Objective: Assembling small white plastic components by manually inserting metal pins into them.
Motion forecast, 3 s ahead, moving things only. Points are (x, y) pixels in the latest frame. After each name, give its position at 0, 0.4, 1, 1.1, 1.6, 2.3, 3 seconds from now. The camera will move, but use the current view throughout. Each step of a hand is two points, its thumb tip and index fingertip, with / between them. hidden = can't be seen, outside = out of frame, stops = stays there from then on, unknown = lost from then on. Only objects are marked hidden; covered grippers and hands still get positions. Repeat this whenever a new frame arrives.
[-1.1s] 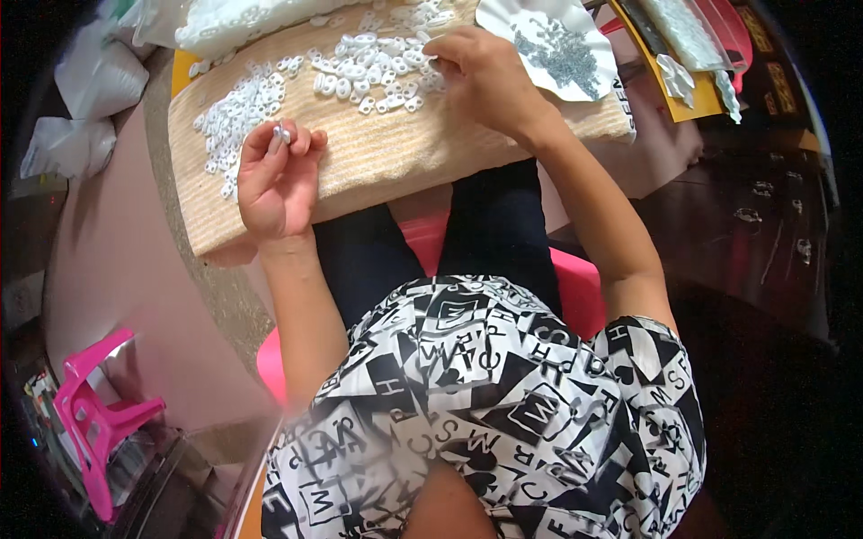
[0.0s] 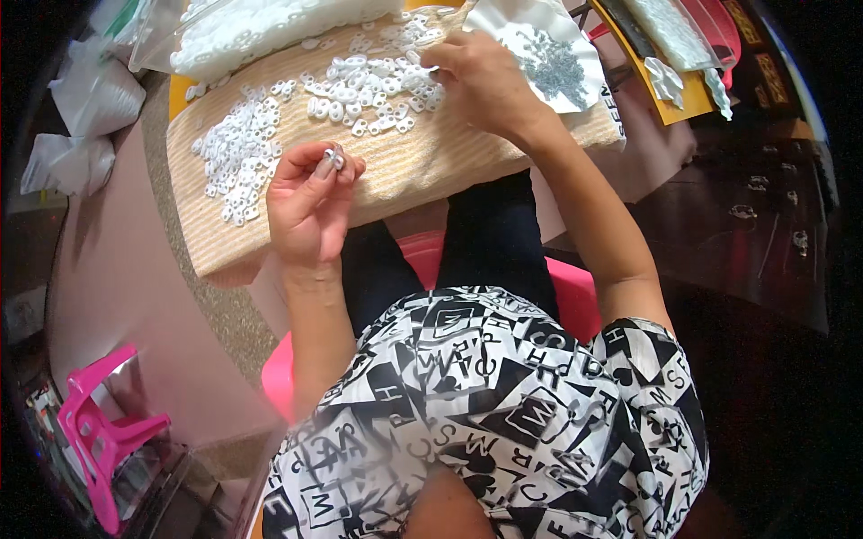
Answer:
small white plastic component with metal pins: (334, 158) (347, 166) (371, 176) (366, 173) (374, 176) (373, 176) (386, 197)
white oval plastic cap: hidden (401, 81) (384, 158) (382, 163) (388, 149) (384, 159) (391, 186)
left hand: (326, 169)/(325, 148) (339, 177)/(338, 155) (361, 185)/(362, 163) (356, 184)/(356, 160) (360, 181)/(363, 160) (368, 181)/(364, 161) (397, 206)/(382, 165)
right hand: (440, 67)/(428, 60) (402, 87)/(398, 78) (399, 146)/(393, 145) (396, 157)/(392, 155) (401, 147)/(389, 145) (396, 162)/(393, 154) (399, 182)/(394, 176)

